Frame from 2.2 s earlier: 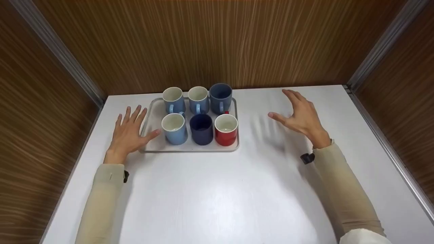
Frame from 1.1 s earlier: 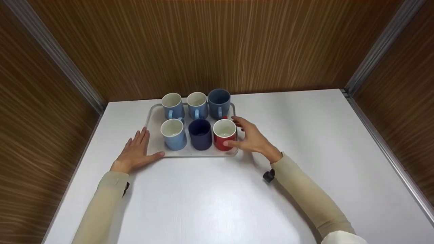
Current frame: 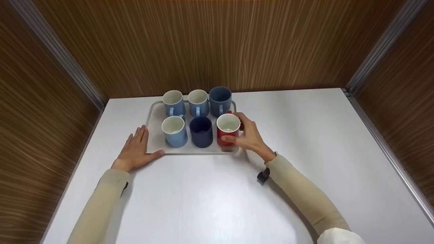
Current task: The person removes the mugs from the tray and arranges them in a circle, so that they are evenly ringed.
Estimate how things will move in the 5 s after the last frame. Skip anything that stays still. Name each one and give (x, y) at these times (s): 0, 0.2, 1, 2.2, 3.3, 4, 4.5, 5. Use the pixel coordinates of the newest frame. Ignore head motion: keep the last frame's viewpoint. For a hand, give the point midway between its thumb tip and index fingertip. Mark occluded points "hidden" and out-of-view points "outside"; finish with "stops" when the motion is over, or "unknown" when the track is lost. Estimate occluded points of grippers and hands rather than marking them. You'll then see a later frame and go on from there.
red mug with white inside: (229, 129) (230, 127) (259, 113) (283, 106) stops
right hand: (229, 125) (231, 122) (261, 107) (288, 100) (291, 101) (290, 93) (257, 100) (231, 111)

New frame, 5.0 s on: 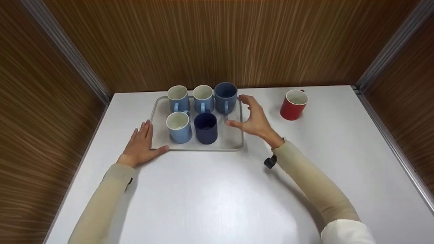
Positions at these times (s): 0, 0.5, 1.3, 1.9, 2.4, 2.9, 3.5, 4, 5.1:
dark navy mug: (206, 128) (206, 128) (207, 128) (206, 128) (212, 130) (227, 135) (260, 136) (286, 133) (316, 121)
right hand: (236, 107) (218, 117) (209, 122) (208, 123) (214, 124) (228, 129) (263, 130) (289, 127) (321, 113)

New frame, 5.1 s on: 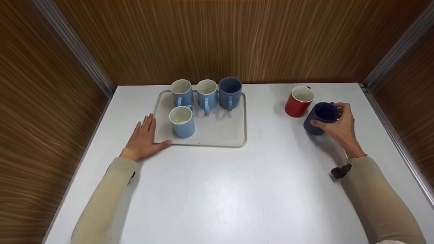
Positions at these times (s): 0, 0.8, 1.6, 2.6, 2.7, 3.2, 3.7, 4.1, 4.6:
right hand: (327, 111) (327, 105) (328, 102) (304, 90) (293, 90) (238, 97) (211, 102) (202, 112) (189, 118)

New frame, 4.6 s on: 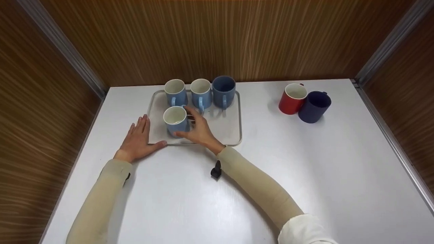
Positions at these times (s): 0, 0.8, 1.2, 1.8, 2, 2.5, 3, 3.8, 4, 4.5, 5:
light blue mug with white inside: (176, 122) (176, 121) (177, 122) (182, 118) (186, 119) (200, 122) (217, 126) (262, 131) (272, 132) (295, 132) (311, 128)
right hand: (183, 118) (180, 117) (180, 118) (184, 114) (189, 114) (203, 118) (219, 121) (263, 127) (274, 128) (298, 127) (315, 123)

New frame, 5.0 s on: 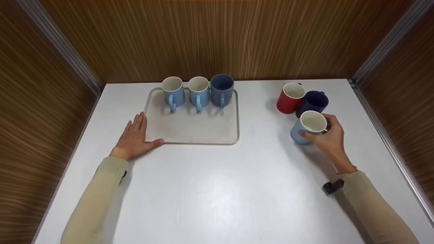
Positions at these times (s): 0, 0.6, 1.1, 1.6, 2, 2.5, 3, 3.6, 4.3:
light blue mug with white inside: (309, 127) (318, 126) stops
right hand: (313, 122) (324, 120) (325, 119) (330, 112) (312, 101) (277, 92) (242, 95) (223, 100) (222, 100)

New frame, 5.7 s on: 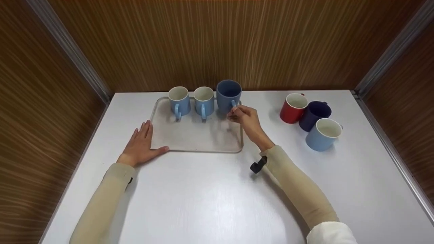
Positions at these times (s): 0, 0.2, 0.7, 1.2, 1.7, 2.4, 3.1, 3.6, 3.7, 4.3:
large slate blue mug: (229, 96) (233, 96) (249, 98) (263, 107) (270, 113) (279, 118) stops
right hand: (235, 109) (240, 107) (259, 108) (278, 116) (287, 122) (296, 127) (299, 124) (303, 117) (305, 112) (259, 91)

